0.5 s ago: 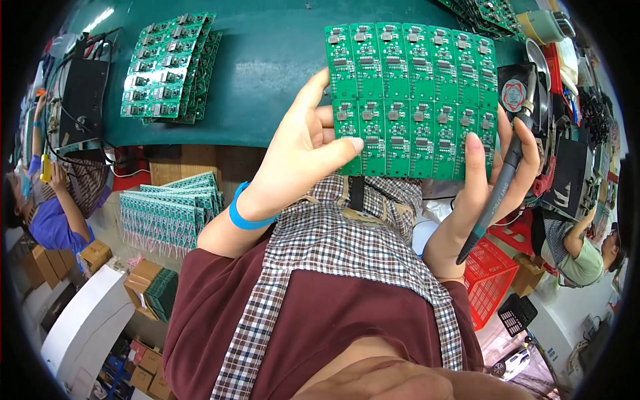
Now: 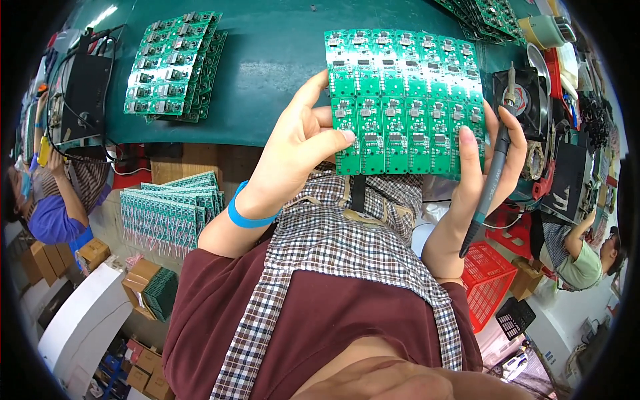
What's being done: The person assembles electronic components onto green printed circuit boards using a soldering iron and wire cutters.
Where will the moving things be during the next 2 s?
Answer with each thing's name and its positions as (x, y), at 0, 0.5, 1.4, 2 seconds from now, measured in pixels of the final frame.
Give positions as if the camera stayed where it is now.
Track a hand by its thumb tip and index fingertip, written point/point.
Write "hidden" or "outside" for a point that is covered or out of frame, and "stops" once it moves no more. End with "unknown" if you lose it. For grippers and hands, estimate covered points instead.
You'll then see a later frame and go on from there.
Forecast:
green circuit board panel: (407, 103) (349, 60) outside outside
green circuit board panel: (170, 64) (170, 64) (163, 44) (335, 182)
soldering iron: (496, 165) (500, 166) (497, 162) (406, 106)
left hand: (352, 130)/(342, 71) (309, 114)/(289, 59) (112, 104)/(115, 89) (267, 170)/(255, 178)
right hand: (467, 128)/(501, 110) (493, 127)/(510, 107) (489, 123)/(504, 105) (369, 144)/(368, 62)

